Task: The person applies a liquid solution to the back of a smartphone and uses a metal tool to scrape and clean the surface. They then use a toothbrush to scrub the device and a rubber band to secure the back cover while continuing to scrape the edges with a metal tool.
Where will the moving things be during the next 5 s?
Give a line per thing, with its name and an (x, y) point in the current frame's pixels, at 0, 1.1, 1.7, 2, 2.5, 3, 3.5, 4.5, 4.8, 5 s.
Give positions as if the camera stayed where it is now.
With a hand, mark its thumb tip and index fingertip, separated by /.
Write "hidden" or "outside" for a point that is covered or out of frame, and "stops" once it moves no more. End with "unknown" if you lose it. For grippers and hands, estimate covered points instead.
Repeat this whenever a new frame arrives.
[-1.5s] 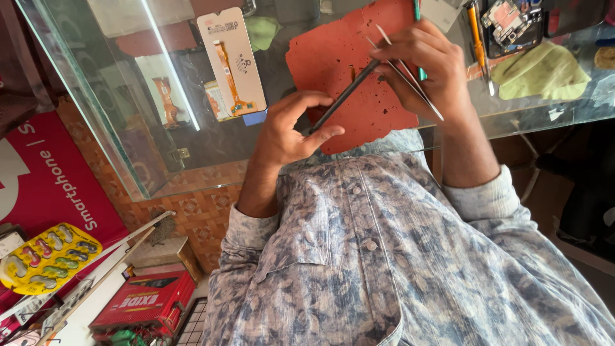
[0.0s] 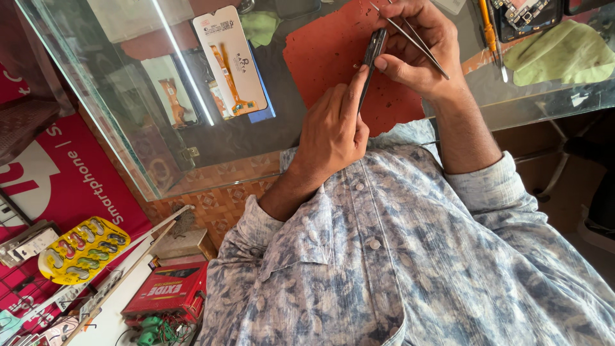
black smartphone frame: (368, 75) (366, 71) (363, 68) (364, 77) (365, 80) (348, 83) (352, 83) (356, 82) stops
metal tweezers: (413, 41) (414, 44) (406, 45) (406, 47) (408, 46) (430, 52) (409, 65) (397, 73) stops
left hand: (351, 115)/(360, 64) (356, 115)/(364, 67) (364, 72)/(358, 62) (374, 87)/(362, 68) (375, 87)/(367, 66) (336, 69)/(332, 50) (342, 76)/(338, 61) (345, 79)/(342, 60) (345, 76)/(343, 56) (346, 76)/(345, 54)
right hand: (380, 61)/(389, 19) (376, 61)/(389, 22) (378, 53)/(383, 22) (379, 66)/(384, 24) (377, 67)/(383, 26) (402, 35)/(399, 19) (396, 53)/(407, 39) (379, 47)/(379, 43) stops

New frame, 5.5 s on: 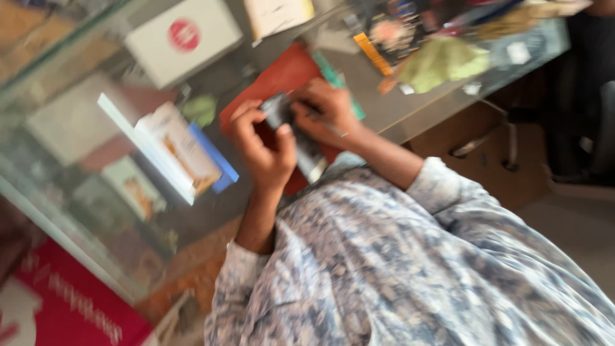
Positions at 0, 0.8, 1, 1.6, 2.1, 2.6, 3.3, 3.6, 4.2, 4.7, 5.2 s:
black smartphone frame: (298, 137) (310, 119) (298, 121) (279, 135) (282, 133) stops
metal tweezers: (322, 119) (331, 93) (318, 98) (303, 115) stops
left hand: (284, 124)/(262, 116) (294, 98)/(270, 63) (283, 95)/(257, 59) (260, 118)/(239, 85) (264, 117)/(243, 84) stops
right hand: (297, 106)/(291, 96) (309, 87)/(314, 81) (299, 86)/(302, 79) (282, 101)/(280, 96) (282, 102)/(282, 97) (280, 102)/(281, 97) (283, 102)/(282, 98) (282, 101)/(282, 95) (280, 103)/(279, 96) (281, 102)/(282, 97) (284, 100)/(286, 97)

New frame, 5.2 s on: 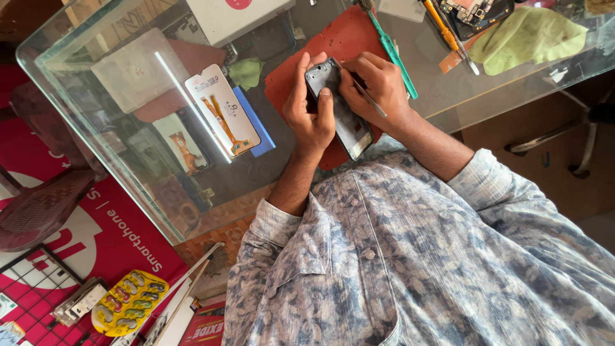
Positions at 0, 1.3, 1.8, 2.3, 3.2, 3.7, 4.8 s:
black smartphone frame: (340, 108) (339, 108) (340, 112) (338, 120) (347, 162) (341, 145) (351, 146)
metal tweezers: (363, 91) hidden hidden hidden (391, 94) (394, 99) (399, 91)
left hand: (324, 88)/(306, 52) (324, 89)/(306, 51) (324, 92)/(305, 55) (321, 99)/(298, 59) (338, 140)/(314, 83) (340, 138)/(319, 83) (345, 134)/(329, 78)

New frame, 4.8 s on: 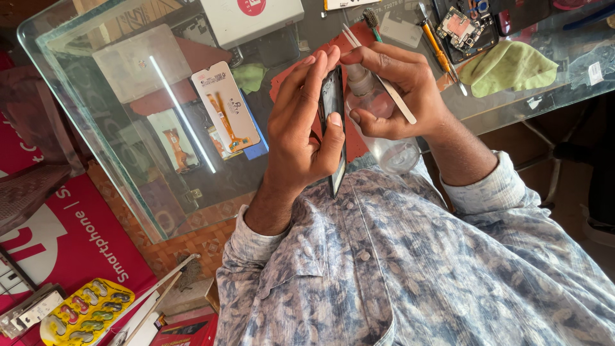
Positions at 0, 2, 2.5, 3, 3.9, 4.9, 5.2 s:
black smartphone frame: (337, 120) (291, 99) (322, 120) stops
metal tweezers: (381, 77) (452, 57) hidden hidden (350, 98) stops
clear plastic bottle: (379, 115) (412, 65) hidden hidden hidden hidden hidden
left hand: (332, 111)/(320, 52) (277, 98)/(229, 60) (308, 99)/(292, 62) (309, 100)/(293, 64) stops
right hand: (354, 114)/(348, 55) (408, 41)/outside unknown

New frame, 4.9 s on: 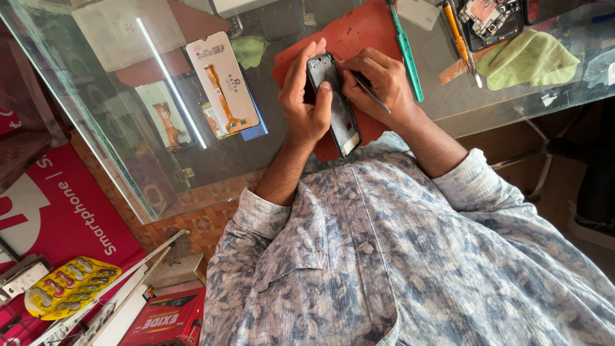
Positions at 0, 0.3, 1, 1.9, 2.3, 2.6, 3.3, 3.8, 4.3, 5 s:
metal tweezers: (364, 86) (362, 88) (370, 85) (365, 86) (362, 87) (365, 90) (363, 89) (365, 88) (365, 93) (370, 98)
left hand: (323, 83)/(310, 45) (324, 81)/(311, 43) (329, 89)/(325, 49) stops
right hand: (346, 75)/(343, 63) (345, 77)/(344, 66) (350, 70)/(356, 63) (343, 71)/(343, 61) (343, 73)/(341, 63) (342, 74)/(341, 64) (339, 73)/(339, 61) (340, 74)/(340, 62) (344, 76)/(347, 70) (345, 79)/(354, 79)

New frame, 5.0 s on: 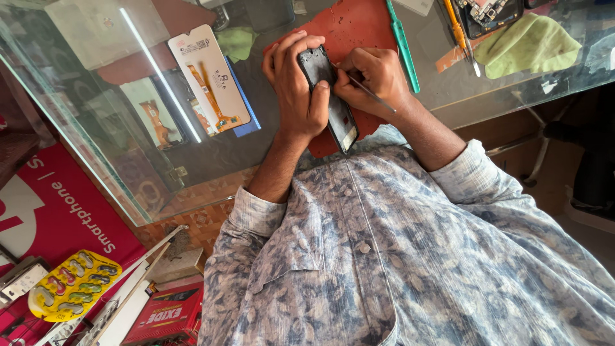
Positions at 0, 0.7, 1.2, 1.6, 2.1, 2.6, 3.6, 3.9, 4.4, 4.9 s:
black smartphone frame: (332, 99) (332, 98) (332, 97) (329, 95) (324, 91) (319, 89) (320, 85) stops
metal tweezers: (365, 89) (375, 109) (376, 114) (391, 109) (388, 119) (393, 129) stops
left hand: (322, 81)/(317, 40) (322, 78)/(316, 39) (322, 77)/(316, 39) (321, 78)/(312, 40) (320, 83)/(305, 35) (316, 83)/(297, 36) (314, 77)/(301, 33) (313, 77)/(302, 33) (312, 74)/(304, 30) (314, 73)/(307, 30)
right hand: (339, 69)/(348, 70) (350, 88)/(356, 88) (352, 97)/(356, 95) (365, 87)/(369, 90) (363, 101)/(368, 99) (372, 108)/(371, 105) (372, 112)/(374, 110) (370, 113)/(374, 112) (371, 111)/(372, 108) (369, 110)/(372, 107)

